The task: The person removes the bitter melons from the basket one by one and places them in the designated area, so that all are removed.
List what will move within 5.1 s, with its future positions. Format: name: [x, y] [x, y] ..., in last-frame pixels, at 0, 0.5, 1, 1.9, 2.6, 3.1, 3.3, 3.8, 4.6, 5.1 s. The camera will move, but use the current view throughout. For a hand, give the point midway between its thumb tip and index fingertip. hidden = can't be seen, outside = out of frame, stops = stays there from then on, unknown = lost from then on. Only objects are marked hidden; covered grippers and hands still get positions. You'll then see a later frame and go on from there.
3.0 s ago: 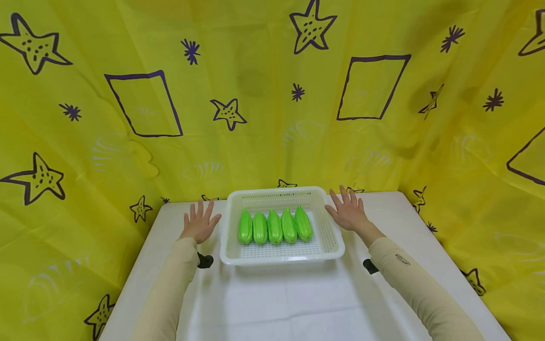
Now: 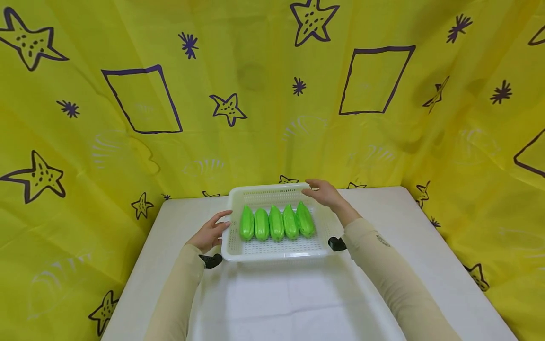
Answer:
green bitter melon: [305, 220] [305, 220] [305, 220] [305, 220] [305, 220] [305, 221] [305, 221] [305, 219] [305, 210] [306, 204]
right hand: [309, 186] [303, 197] [303, 204] [304, 211] [304, 213] [304, 215] [304, 215] [304, 214] [303, 205] [304, 198]

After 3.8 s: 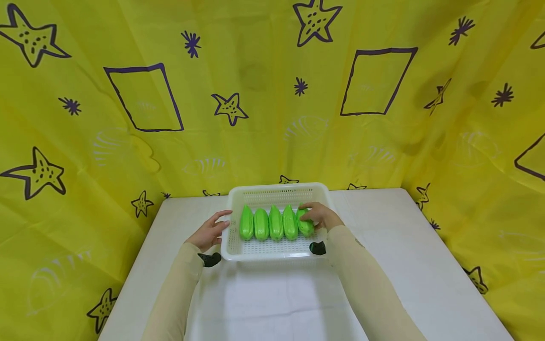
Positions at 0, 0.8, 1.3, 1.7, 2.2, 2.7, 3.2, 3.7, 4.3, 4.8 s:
green bitter melon: [305, 220] [305, 211] [306, 205] [310, 197] [326, 192] [345, 194] [349, 207] [348, 218] stops
right hand: [304, 214] [303, 206] [304, 199] [310, 191] [328, 186] [349, 186] [352, 202] [349, 211] stops

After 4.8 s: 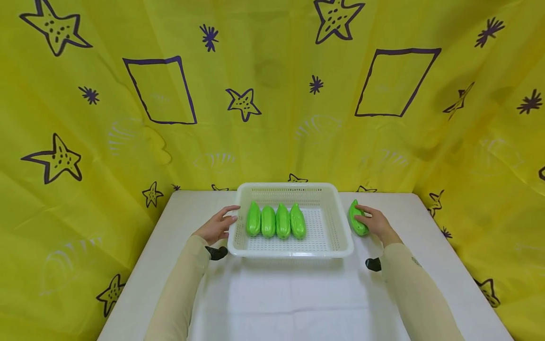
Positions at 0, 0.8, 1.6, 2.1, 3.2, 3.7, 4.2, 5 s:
right hand: [360, 212] [361, 212] [363, 207] [363, 199] [341, 181] [330, 184] [320, 188] [310, 197]

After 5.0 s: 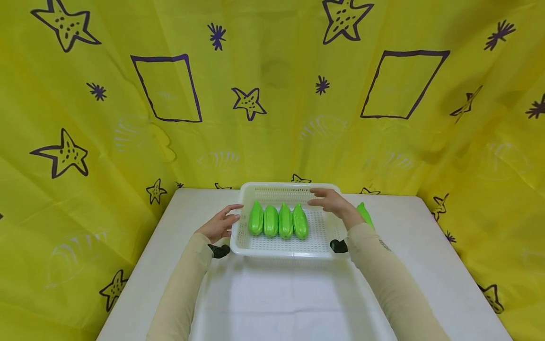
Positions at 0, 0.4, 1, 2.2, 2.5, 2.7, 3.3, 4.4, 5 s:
green bitter melon: [300, 222] [300, 222] [300, 222] [301, 223] [302, 223] [305, 222] [306, 218] [315, 199] [332, 202]
right hand: [314, 197] [308, 201] [303, 207] [298, 214] [298, 216] [300, 216] [303, 213] [316, 192] [333, 194]

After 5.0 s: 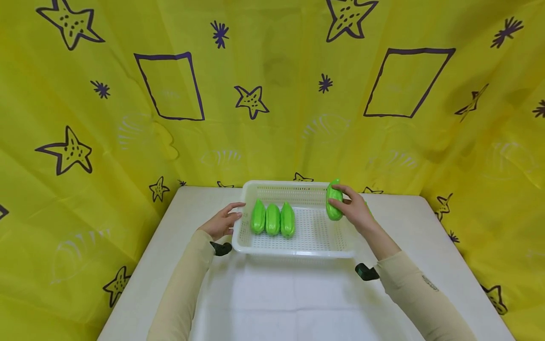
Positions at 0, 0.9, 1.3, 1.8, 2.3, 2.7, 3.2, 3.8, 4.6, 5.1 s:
green bitter melon: [335, 201] [369, 207] [379, 211] [384, 216] [384, 221] [384, 225] [381, 221] stops
right hand: [335, 194] [371, 200] [382, 203] [386, 208] [385, 213] [384, 216] [383, 214] [383, 212] [386, 208] [389, 195]

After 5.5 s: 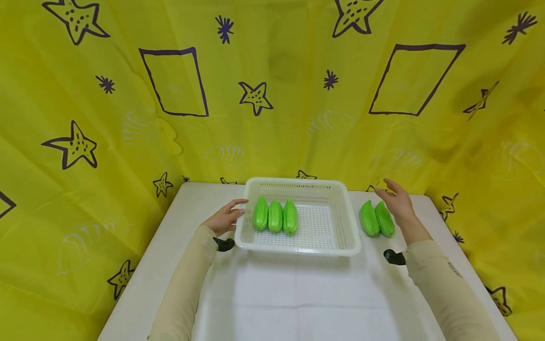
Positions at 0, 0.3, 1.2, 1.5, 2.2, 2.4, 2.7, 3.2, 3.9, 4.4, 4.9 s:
right hand: [385, 183] [374, 178] [338, 176] [328, 177] [315, 180] [310, 182] [304, 187] [299, 198] [295, 207] [292, 210] [291, 211]

